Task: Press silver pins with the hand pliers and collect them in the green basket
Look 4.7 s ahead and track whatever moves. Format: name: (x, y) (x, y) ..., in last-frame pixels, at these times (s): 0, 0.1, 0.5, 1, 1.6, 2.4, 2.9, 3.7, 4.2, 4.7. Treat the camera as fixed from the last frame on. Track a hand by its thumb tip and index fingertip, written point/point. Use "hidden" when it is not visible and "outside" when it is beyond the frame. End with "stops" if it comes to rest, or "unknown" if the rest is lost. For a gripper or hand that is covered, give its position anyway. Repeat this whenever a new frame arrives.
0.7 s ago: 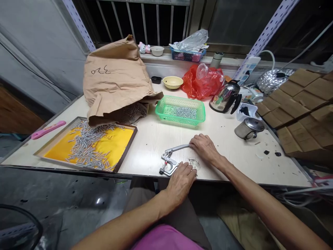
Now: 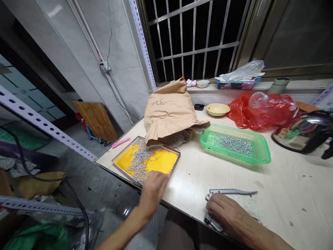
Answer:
silver hand pliers: (221, 206) (224, 210) (224, 210) (224, 210) (222, 198) (223, 199) (224, 200) (223, 198) (234, 200) (238, 202)
silver pin: hidden hidden hidden hidden (221, 204) (223, 210) (224, 212) (223, 210) hidden hidden
left hand: (166, 181)/(170, 179) (154, 165)/(156, 165) (166, 153)/(170, 153) (170, 151)/(170, 151) (226, 203)/(216, 205) (233, 213)/(217, 213) (235, 216)/(220, 216) (232, 214)/(217, 215) (242, 213)/(245, 198) (248, 212)/(245, 201)
right hand: (215, 211)/(210, 217) (220, 204)/(212, 203) (246, 145)/(249, 136) (252, 228)/(241, 214) (250, 210)/(248, 214) (254, 214)/(250, 215) (255, 217)/(251, 217) (247, 214)/(240, 186) (247, 212)/(248, 200) (258, 217)/(259, 206)

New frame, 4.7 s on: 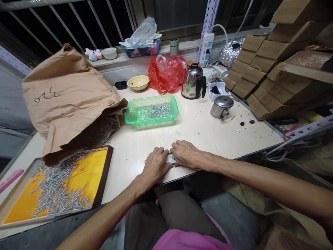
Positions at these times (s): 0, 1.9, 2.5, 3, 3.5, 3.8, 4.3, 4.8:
silver hand pliers: (170, 159) (161, 174) (165, 174) (165, 174) (160, 170) (159, 166) stops
silver pin: hidden hidden hidden hidden (143, 176) (151, 176) stops
left hand: (171, 164)/(169, 158) (176, 188)/(174, 179) (69, 178)/(73, 178) (65, 177)/(70, 177) (144, 173)/(144, 178) (152, 172)/(149, 179) (154, 173)/(149, 182) (155, 175)/(149, 184)
right hand: (176, 163)/(176, 155) (122, 169)/(114, 167) (164, 155)/(160, 146) unknown

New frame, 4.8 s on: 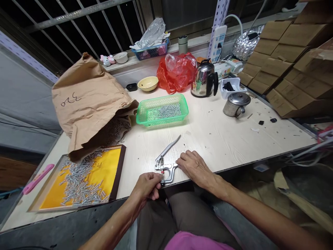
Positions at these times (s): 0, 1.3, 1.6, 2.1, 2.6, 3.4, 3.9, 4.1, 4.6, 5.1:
silver hand pliers: (169, 165) (172, 163) (176, 162) (177, 161) (177, 161) (166, 171) (165, 177) (160, 183) (160, 183) (165, 173)
left hand: (166, 174)/(160, 183) (171, 172)/(170, 161) (176, 167)/(175, 152) (179, 164)/(176, 160) (179, 166)/(178, 157) (187, 182)/(193, 171) (190, 194)/(192, 187) (127, 198)/(133, 188) (99, 188)/(103, 188) (102, 183)/(104, 183)
right hand: (181, 166)/(180, 167) (179, 167)/(172, 154) (182, 168)/(173, 149) (183, 162)/(183, 157) (183, 163)/(182, 155) (155, 179)/(154, 182) (144, 169)/(143, 175) (144, 123)/(144, 122) (174, 176)/(169, 173) (184, 171)/(180, 175)

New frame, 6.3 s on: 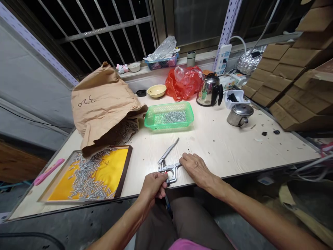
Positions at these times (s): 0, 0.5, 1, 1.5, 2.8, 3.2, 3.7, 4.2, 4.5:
silver hand pliers: (172, 165) (173, 164) (173, 164) (173, 163) (180, 159) (178, 160) (171, 165) (166, 171) (162, 180)
silver pin: (167, 176) (167, 176) (167, 176) (167, 176) hidden hidden hidden hidden (153, 142)
left hand: (170, 172)/(166, 179) (170, 173)/(167, 179) (173, 174)/(168, 180) (172, 173)/(167, 181) (181, 160)/(181, 159) (181, 166)/(183, 157) (192, 177)/(194, 170) (164, 209)/(167, 200) (92, 189)/(97, 190)
right hand: (187, 163)/(184, 166) (189, 164)/(183, 166) (183, 166)/(173, 145) (182, 167)/(174, 147) (184, 159)/(184, 158) (184, 160)/(182, 154) (176, 147)/(176, 147) (162, 182)/(165, 185) (155, 144)/(155, 143)

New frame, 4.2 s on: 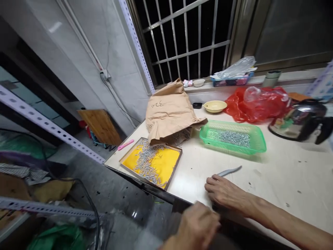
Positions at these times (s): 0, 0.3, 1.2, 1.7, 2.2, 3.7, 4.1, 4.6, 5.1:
silver hand pliers: (221, 187) (224, 195) (228, 186) (233, 186) (233, 186) (234, 186) (246, 189) (244, 189) (227, 191)
left hand: (217, 225)/(220, 219) (153, 168)/(154, 170) (195, 178)/(190, 181) (222, 191)/(215, 196) (225, 194)/(214, 197) (225, 188)/(222, 185) (240, 193)/(242, 179) (243, 193)/(240, 192) (251, 216)/(257, 208)
right hand: (212, 196)/(215, 201) (222, 155)/(222, 154) (248, 196)/(242, 195) (256, 198)/(251, 202) (250, 198)/(246, 189) (245, 198)/(245, 182) (249, 202)/(245, 185) (247, 195)/(247, 195) (249, 187)/(248, 186)

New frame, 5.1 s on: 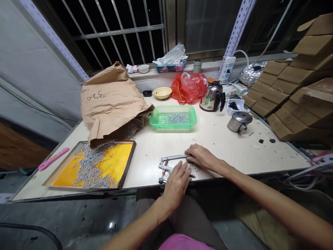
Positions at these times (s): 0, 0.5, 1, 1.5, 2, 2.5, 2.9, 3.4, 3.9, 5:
silver hand pliers: (172, 167) (169, 172) (167, 176) (167, 176) (172, 170) (174, 165) (174, 164) (174, 164) (174, 164) (184, 159)
left hand: (188, 178)/(192, 170) (194, 199)/(197, 187) (99, 183)/(103, 182) (104, 181)/(107, 184) (147, 171)/(145, 174) (169, 169)/(163, 176) (170, 171)/(163, 177) (171, 171)/(163, 178) (170, 170)/(163, 179) (183, 166)/(184, 157)
right hand: (187, 158)/(187, 157) (164, 173)/(166, 175) (156, 162)/(154, 165) (172, 151)/(168, 144) (189, 176)/(185, 174) (190, 166)/(188, 167) (190, 166)/(188, 168) (187, 171)/(183, 146) (186, 170)/(180, 147) (187, 166)/(187, 157)

